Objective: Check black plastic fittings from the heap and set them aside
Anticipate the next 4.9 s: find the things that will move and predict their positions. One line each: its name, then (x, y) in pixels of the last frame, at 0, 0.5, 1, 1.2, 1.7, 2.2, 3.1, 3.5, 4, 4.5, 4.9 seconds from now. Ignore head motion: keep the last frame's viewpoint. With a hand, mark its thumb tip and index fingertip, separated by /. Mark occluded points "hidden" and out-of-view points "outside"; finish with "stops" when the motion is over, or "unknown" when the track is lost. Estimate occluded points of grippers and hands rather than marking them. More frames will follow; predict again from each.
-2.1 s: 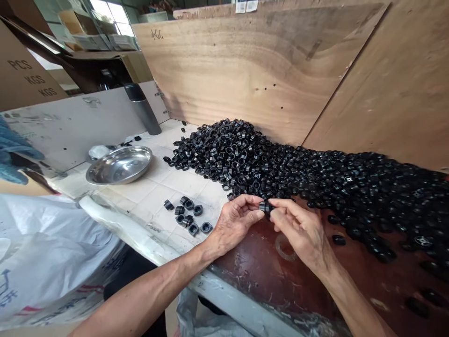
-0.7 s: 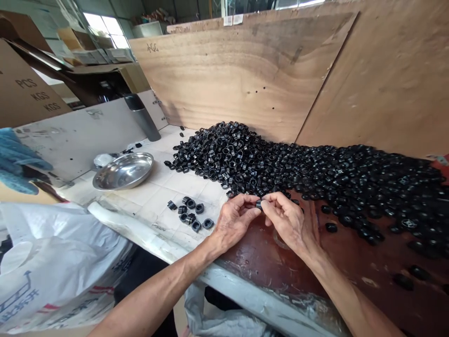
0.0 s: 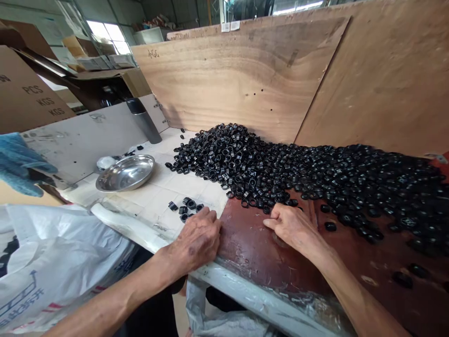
black plastic fitting: (225, 214) (201, 223) stops
left hand: (220, 231)/(222, 235) (249, 212)/(249, 216) (256, 211)/(255, 199) (256, 210)/(254, 199) (257, 213)/(256, 201) (258, 212)/(258, 204) (259, 208)/(258, 203) (260, 208)/(258, 203) (257, 205)/(256, 199) (259, 212)/(261, 205) (255, 218)/(263, 212)
right hand: (266, 220)/(274, 226) (265, 216)/(265, 213) (264, 208)/(260, 200) (263, 207)/(262, 202) (260, 207)/(260, 205) (261, 206)/(260, 205) (260, 204)/(259, 204) (267, 198)/(261, 207) (262, 205)/(265, 214) (261, 201)/(264, 216) (257, 208)/(263, 219)

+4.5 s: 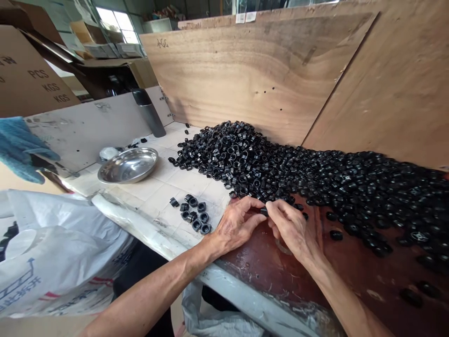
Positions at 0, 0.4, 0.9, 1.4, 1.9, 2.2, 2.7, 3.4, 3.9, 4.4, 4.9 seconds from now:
black plastic fitting: (265, 212) (264, 216) (230, 208) (202, 202) stops
black plastic fitting: hidden hidden hidden hidden (252, 208) (259, 206) (261, 200) (265, 202) (264, 203) (266, 203) (267, 207)
left hand: (265, 215)/(267, 209) (261, 221)/(269, 216) (218, 214)/(221, 219) (255, 212)/(256, 212) (252, 213)/(261, 207) (257, 213)/(264, 205) (267, 205)/(264, 197) (270, 208)/(268, 200) (268, 207)/(269, 199) (272, 208)/(267, 200) (272, 212)/(270, 203)
right hand: (268, 204)/(269, 220) (263, 211)/(269, 223) (293, 217)/(296, 217) (267, 216)/(265, 214) (264, 211)/(266, 210) (270, 210)/(268, 207) (271, 209)/(269, 205) (270, 207)/(270, 201) (269, 207)/(269, 200) (268, 206)/(268, 206) (274, 202)/(277, 221)

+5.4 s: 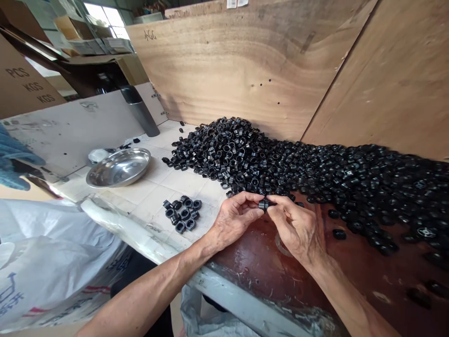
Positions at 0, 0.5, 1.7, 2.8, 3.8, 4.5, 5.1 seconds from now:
black plastic fitting: (263, 204) (262, 204) (205, 221) stops
black plastic fitting: hidden hidden hidden (241, 205) (255, 213) (259, 211) (261, 211)
left hand: (269, 211)/(266, 200) (267, 209)/(264, 199) (246, 208)/(252, 207) (246, 209)/(250, 201) (255, 218)/(260, 209) (261, 220)/(260, 205) (262, 218)/(260, 208)
right hand: (271, 205)/(275, 223) (266, 209)/(266, 207) (276, 211)/(271, 200) (273, 220)/(275, 222) (307, 218)/(310, 209) (273, 214)/(270, 205) (269, 216)/(264, 209)

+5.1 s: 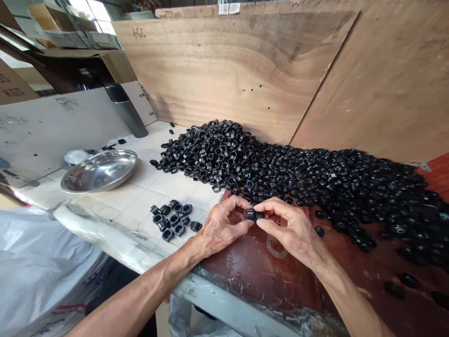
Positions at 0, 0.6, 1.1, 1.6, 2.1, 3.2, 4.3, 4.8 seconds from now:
right hand: (260, 219)/(256, 213) (261, 216)/(260, 210) (258, 215)/(258, 210) (256, 212)/(257, 205) (258, 210)/(262, 227) (254, 215)/(253, 206) (255, 213)/(255, 219) (258, 207)/(261, 225)

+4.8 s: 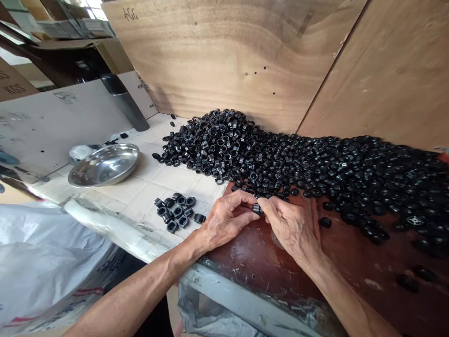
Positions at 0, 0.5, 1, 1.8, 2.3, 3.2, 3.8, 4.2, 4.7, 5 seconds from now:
black plastic fitting: hidden hidden hidden hidden hidden (264, 213) (256, 213) (256, 212) (258, 205) (258, 204)
left hand: (259, 216)/(259, 207) (259, 212)/(256, 204) (258, 209)/(255, 202) (258, 211)/(255, 202) (232, 229)/(246, 222) (260, 217)/(267, 210) (256, 219)/(258, 209) (257, 218)/(261, 207) (262, 213)/(258, 204) (261, 211)/(256, 202)
right hand: (262, 199)/(265, 218) (263, 203)/(265, 216) (259, 208)/(264, 215) (259, 206)/(258, 206) (265, 210)/(270, 221) (292, 217)/(290, 216) (286, 206)/(282, 201) (272, 205)/(276, 204) (264, 208)/(263, 202) (264, 207)/(263, 202)

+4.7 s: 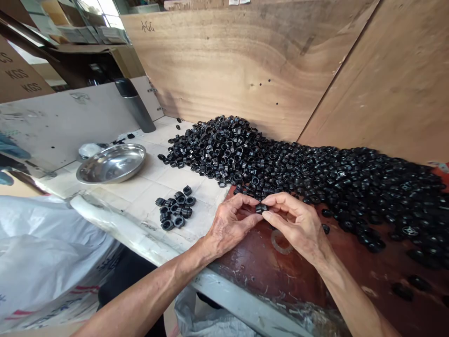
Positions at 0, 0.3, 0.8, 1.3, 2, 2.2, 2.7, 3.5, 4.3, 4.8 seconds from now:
black plastic fitting: (260, 209) (260, 208) (261, 208) (260, 208) (259, 207) (260, 207) (262, 210) (260, 204) (259, 206) (247, 225)
left hand: (263, 216)/(260, 207) (263, 214)/(258, 205) (259, 215)/(261, 205) (261, 214)/(261, 205) (263, 212)/(261, 204) (262, 212)/(261, 204) (260, 213)/(261, 206) (261, 208)/(257, 200) (259, 211)/(260, 203) (239, 224)/(249, 222)
right hand: (265, 212)/(265, 206) (265, 211)/(264, 205) (266, 210)/(264, 203) (265, 210)/(263, 207) (265, 206)/(263, 203) (264, 209)/(264, 203) (266, 207)/(261, 206) (262, 212)/(268, 222) (262, 204)/(264, 220) (276, 205)/(279, 210)

